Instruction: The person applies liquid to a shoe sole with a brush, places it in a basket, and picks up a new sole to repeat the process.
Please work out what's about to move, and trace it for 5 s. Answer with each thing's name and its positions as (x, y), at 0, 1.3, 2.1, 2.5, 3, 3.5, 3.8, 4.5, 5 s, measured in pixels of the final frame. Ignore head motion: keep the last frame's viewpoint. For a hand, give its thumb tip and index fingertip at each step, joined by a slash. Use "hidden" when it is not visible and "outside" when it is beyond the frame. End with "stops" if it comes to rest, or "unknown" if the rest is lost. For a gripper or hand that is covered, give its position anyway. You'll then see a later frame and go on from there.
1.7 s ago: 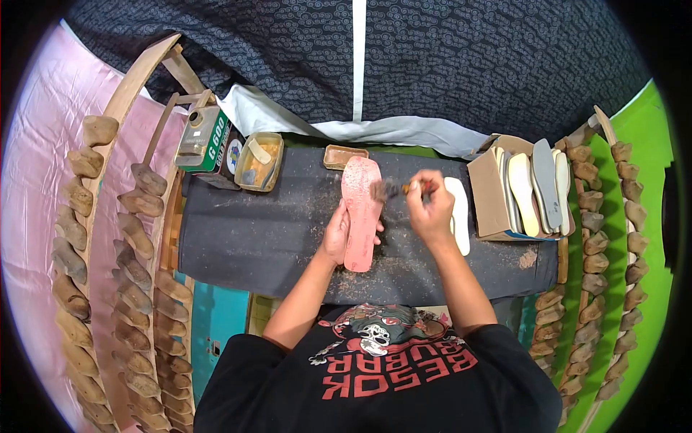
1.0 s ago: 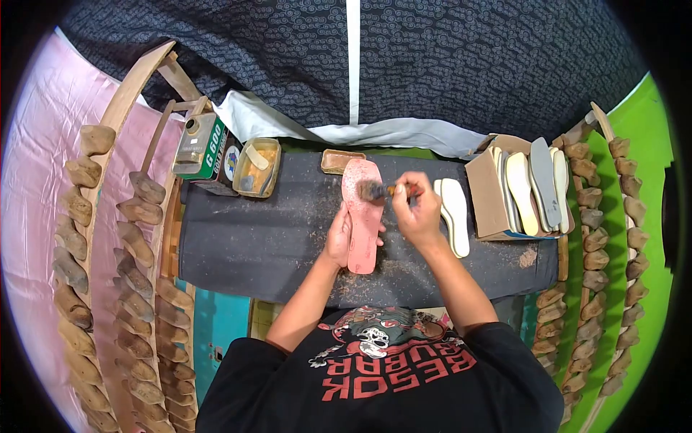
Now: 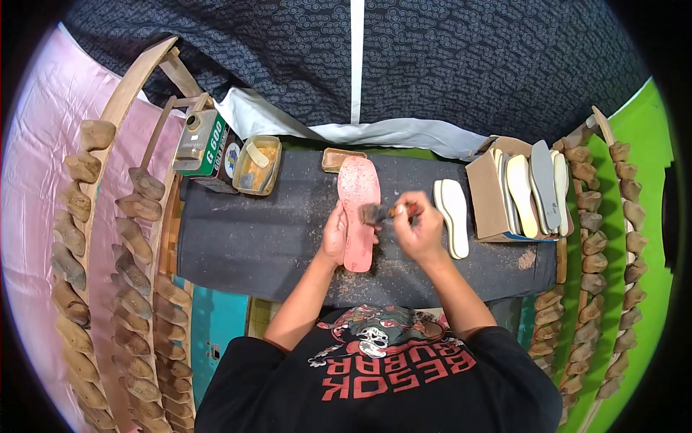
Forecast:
pink-faced shoe sole: (360, 213) (337, 227) (355, 199) (356, 199) (361, 201) (358, 200) (358, 196) (366, 201) (357, 207)
brush with orange handle: (388, 212) (369, 155) (397, 211) (395, 224) (402, 219) (395, 224) (397, 219) (391, 200) (380, 197)
left hand: (340, 201)/(370, 199) (317, 217)/(347, 214) (328, 187)/(356, 179) (333, 187)/(364, 183) (333, 186)/(360, 178) (336, 187)/(365, 181) (336, 185)/(366, 180) (345, 186)/(374, 183) (339, 193)/(368, 187)
right hand: (398, 206)/(401, 203) (373, 147)/(377, 147) (415, 205)/(414, 202) (414, 217)/(414, 214) (423, 212)/(423, 210) (413, 217)/(414, 212) (416, 212)/(418, 208) (406, 197)/(409, 193) (394, 195)/(397, 190)

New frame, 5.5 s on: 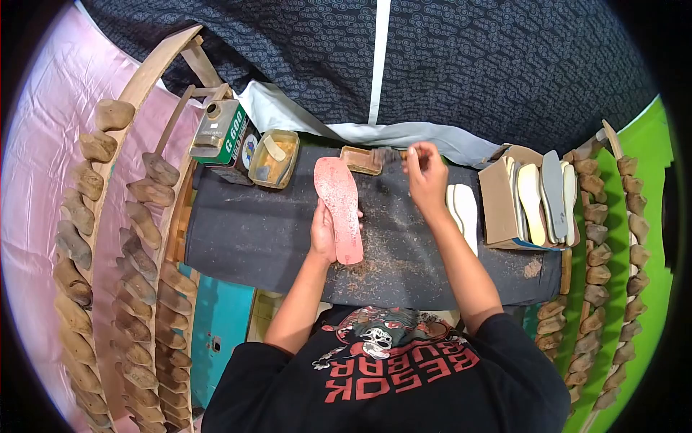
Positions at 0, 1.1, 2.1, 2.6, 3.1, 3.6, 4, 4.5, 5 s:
pink-faced shoe sole: (342, 209) (351, 185) (383, 178) (383, 179) (378, 178) (385, 178) stops
brush with orange handle: (398, 156) (401, 150) (403, 223) (405, 223) (402, 227) (417, 205) (412, 223) (429, 203) (429, 206)
left hand: (321, 200)/(348, 194) (329, 172)/(357, 168) (363, 161)/(394, 165) (363, 163)/(393, 165) (352, 159)/(386, 158) (366, 163)/(398, 164) (362, 162)/(393, 162) stops
right hand: (410, 150)/(412, 150) (420, 152)/(420, 147) (420, 215)/(422, 212) (423, 211)/(424, 208) (417, 219)/(418, 216) (434, 198)/(437, 194) (429, 214)/(432, 211) (451, 200)/(453, 197) (445, 209)/(450, 205)

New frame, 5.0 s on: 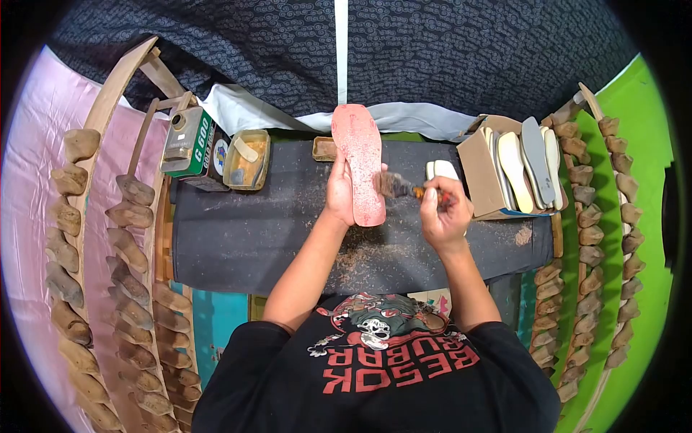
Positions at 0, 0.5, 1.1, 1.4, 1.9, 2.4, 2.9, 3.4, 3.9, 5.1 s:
pink-faced shoe sole: (362, 165) (370, 169) (373, 169) (369, 168) (374, 171) (375, 176) (376, 178) (379, 184) (380, 188) (372, 183)
brush with orange handle: (410, 189) (408, 177) (386, 202) (398, 183) (413, 166) (412, 154) (404, 155) (391, 157) (385, 144) (383, 178)
left hand: (334, 150)/(366, 144) (343, 149)/(373, 142) (349, 150)/(382, 151) (343, 148)/(376, 139) (350, 154)/(384, 153) (351, 159)/(385, 158) (352, 162)/(386, 161) (357, 169)/(390, 171) (357, 174)/(390, 176) (348, 171)/(378, 165)
right hand: (428, 190)/(432, 185) (420, 178)/(425, 170) (396, 208)/(395, 204) (409, 182)/(412, 175) (423, 164)/(429, 158) (427, 148)/(430, 143) (416, 154)/(420, 146) (401, 151)/(406, 142) (390, 140)/(395, 131) (393, 170)/(397, 164)

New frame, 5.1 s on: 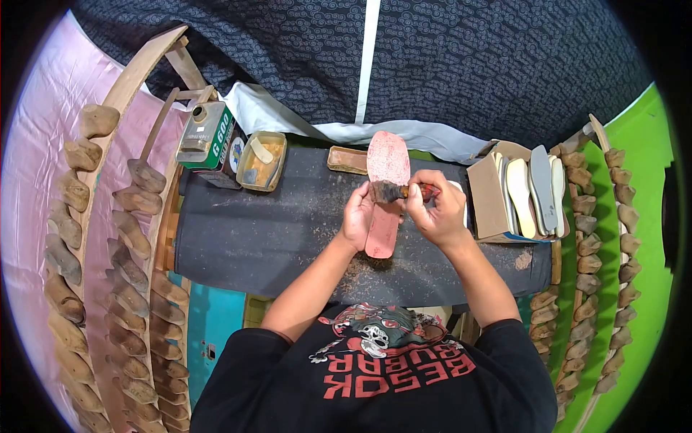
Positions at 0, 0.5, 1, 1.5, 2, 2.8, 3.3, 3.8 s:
pink-faced shoe sole: (386, 196) (391, 201) (392, 195) (385, 191) (388, 187) (339, 195) (308, 222) (287, 233)
brush with orange handle: (401, 192) (433, 143) (435, 156) (416, 175) (413, 201) (393, 220) (379, 154) (372, 162)
left hand: (364, 182)/(394, 179) (371, 181)/(405, 190) (371, 177)/(404, 185) (364, 173)/(399, 177) (363, 169)/(398, 170) (314, 183)/(346, 179) (286, 216)/(311, 204) (263, 227)/(287, 214)
right hand: (411, 185)/(415, 180) (447, 138)/(451, 137) (449, 153)/(453, 151) (432, 168)/(437, 164) (425, 197)/(428, 191) (407, 214)/(412, 208) (391, 148)/(392, 149) (385, 156)/(392, 158)

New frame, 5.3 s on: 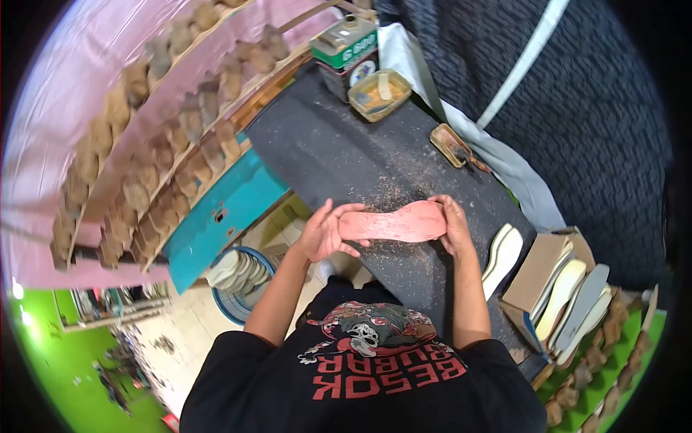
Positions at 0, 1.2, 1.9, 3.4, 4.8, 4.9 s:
pink-faced shoe sole: (393, 224) (253, 283) (249, 301) (266, 292) stops
left hand: (331, 198)/(364, 207) (209, 293)/(218, 286) (218, 318)/(228, 313) (257, 297)/(245, 298) (241, 319)/(240, 309) (238, 325)/(237, 316)
right hand: (448, 197)/(431, 202) (253, 266)/(259, 275) (241, 281)/(251, 286) (266, 289)/(262, 286) (257, 304)/(253, 296) (262, 305)/(258, 296)

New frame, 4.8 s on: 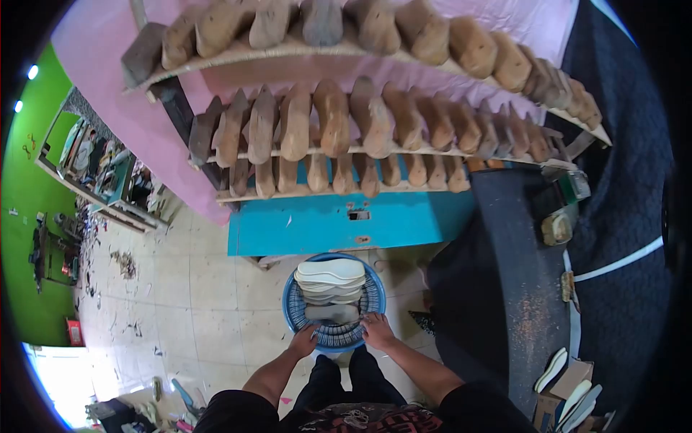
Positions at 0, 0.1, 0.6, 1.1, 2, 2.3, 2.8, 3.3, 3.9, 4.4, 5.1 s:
white and brown shoe sole: (552, 369) (552, 369) (552, 369) (552, 369) (552, 369) (552, 369) (552, 369) (555, 373) (561, 352) (553, 342) (548, 303)
left hand: (316, 336)/(319, 325) (311, 342)/(314, 331) (304, 353)/(312, 350) (354, 341)/(360, 341) (517, 357)/(519, 357) (540, 342)/(541, 345) (555, 349)/(555, 351) (557, 374)/(556, 366) (574, 345)/(569, 343) (568, 333)/(567, 333) (560, 295)/(559, 299)
right hand: (364, 334)/(362, 324) (373, 338)/(372, 327) (396, 405)/(401, 402) (408, 418)/(410, 413) (524, 379)/(526, 376) (547, 379)/(550, 375) (552, 368)/(560, 363) (544, 383)/(552, 383) (560, 367)/(559, 362) (558, 352)/(552, 352) (581, 298)/(579, 298)

